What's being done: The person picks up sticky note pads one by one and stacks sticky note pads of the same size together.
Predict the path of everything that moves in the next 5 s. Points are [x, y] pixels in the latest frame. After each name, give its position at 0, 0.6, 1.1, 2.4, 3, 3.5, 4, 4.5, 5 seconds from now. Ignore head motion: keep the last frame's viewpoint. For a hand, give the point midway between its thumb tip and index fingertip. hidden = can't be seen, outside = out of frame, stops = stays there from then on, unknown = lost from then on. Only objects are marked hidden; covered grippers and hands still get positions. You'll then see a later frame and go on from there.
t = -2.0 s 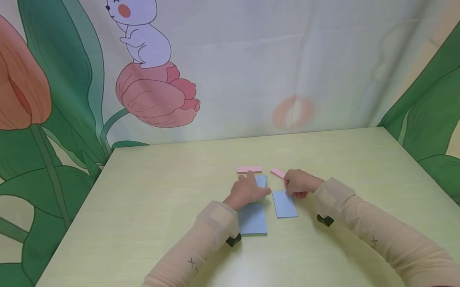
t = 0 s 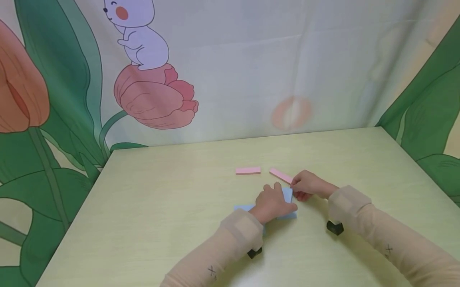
left hand: [274, 192] [274, 198] [269, 194] [259, 201] [261, 204] [257, 198] [259, 196] [264, 195] [271, 207]
right hand: [280, 185] [280, 186] [281, 184] [283, 197] [281, 197] [281, 192] [279, 191] [278, 185] [268, 181]

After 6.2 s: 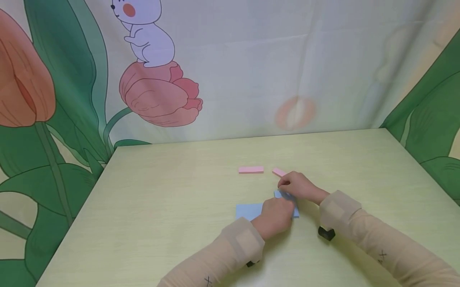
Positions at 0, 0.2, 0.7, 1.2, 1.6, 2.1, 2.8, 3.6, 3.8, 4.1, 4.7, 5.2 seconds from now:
left hand: [275, 207] [274, 207] [270, 200] [260, 194] [261, 194] [265, 195] [275, 209] [275, 208] [275, 208] [275, 208] [270, 201] [263, 187]
right hand: [269, 183] [269, 183] [277, 177] [284, 188] [283, 191] [284, 188] [274, 180] [273, 180] [273, 180] [274, 180] [278, 175] [280, 171]

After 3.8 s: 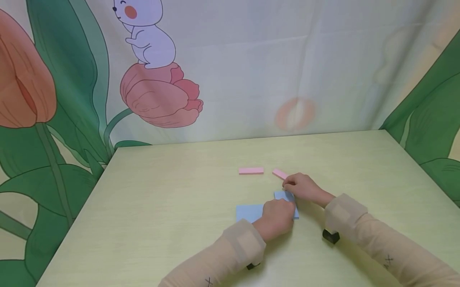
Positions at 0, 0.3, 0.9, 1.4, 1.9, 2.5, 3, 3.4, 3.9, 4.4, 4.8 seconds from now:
left hand: [276, 209] [275, 209] [270, 202] [263, 188] [257, 181] [258, 176] [262, 176] [267, 177] stops
right hand: [274, 181] [274, 181] [278, 176] [280, 172] [281, 170] [279, 170] [277, 169] [277, 170] [274, 171] stops

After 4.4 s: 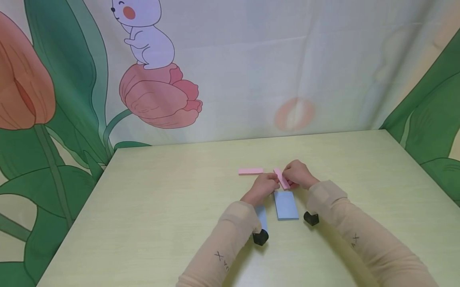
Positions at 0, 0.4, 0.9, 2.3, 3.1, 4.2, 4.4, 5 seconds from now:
narrow pink sticky note pad: [282, 179] [282, 179] [284, 178] [295, 182] [295, 181] [307, 190] [308, 192] [310, 196]
left hand: [268, 176] [268, 176] [270, 175] [277, 177] [278, 175] [288, 182] [289, 183] [291, 187]
right hand: [273, 172] [272, 172] [274, 173] [284, 175] [285, 174] [293, 180] [294, 182] [296, 185]

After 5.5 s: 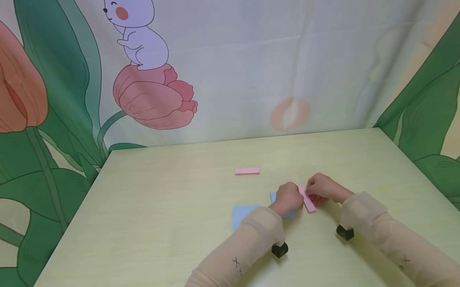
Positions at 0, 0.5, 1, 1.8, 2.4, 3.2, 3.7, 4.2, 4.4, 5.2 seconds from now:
left hand: [286, 195] [288, 197] [291, 199] [285, 195] [265, 174] [240, 169] [235, 169] [236, 174] stops
right hand: [293, 188] [294, 191] [295, 192] [295, 186] [291, 181] [287, 180] [285, 180] [283, 180] [282, 180] [277, 175]

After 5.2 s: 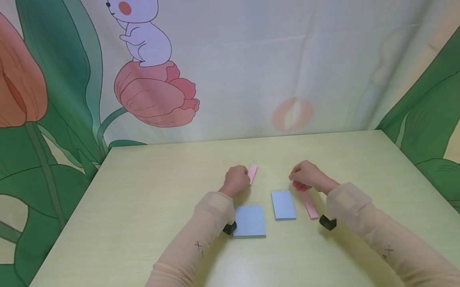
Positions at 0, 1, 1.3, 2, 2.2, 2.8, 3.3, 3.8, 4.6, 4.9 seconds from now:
narrow pink sticky note pad: [252, 175] [254, 175] [253, 175] [255, 176] [255, 175] [257, 177] [258, 180] [260, 183] [264, 182] [267, 181]
left hand: [240, 173] [241, 177] [241, 177] [242, 177] [244, 177] [245, 179] [245, 181] [247, 183] [251, 182] [253, 182]
right hand: [279, 175] [260, 173] [256, 171] [251, 169] [251, 169] [251, 171] [252, 174] [254, 176] [257, 175] [260, 175]

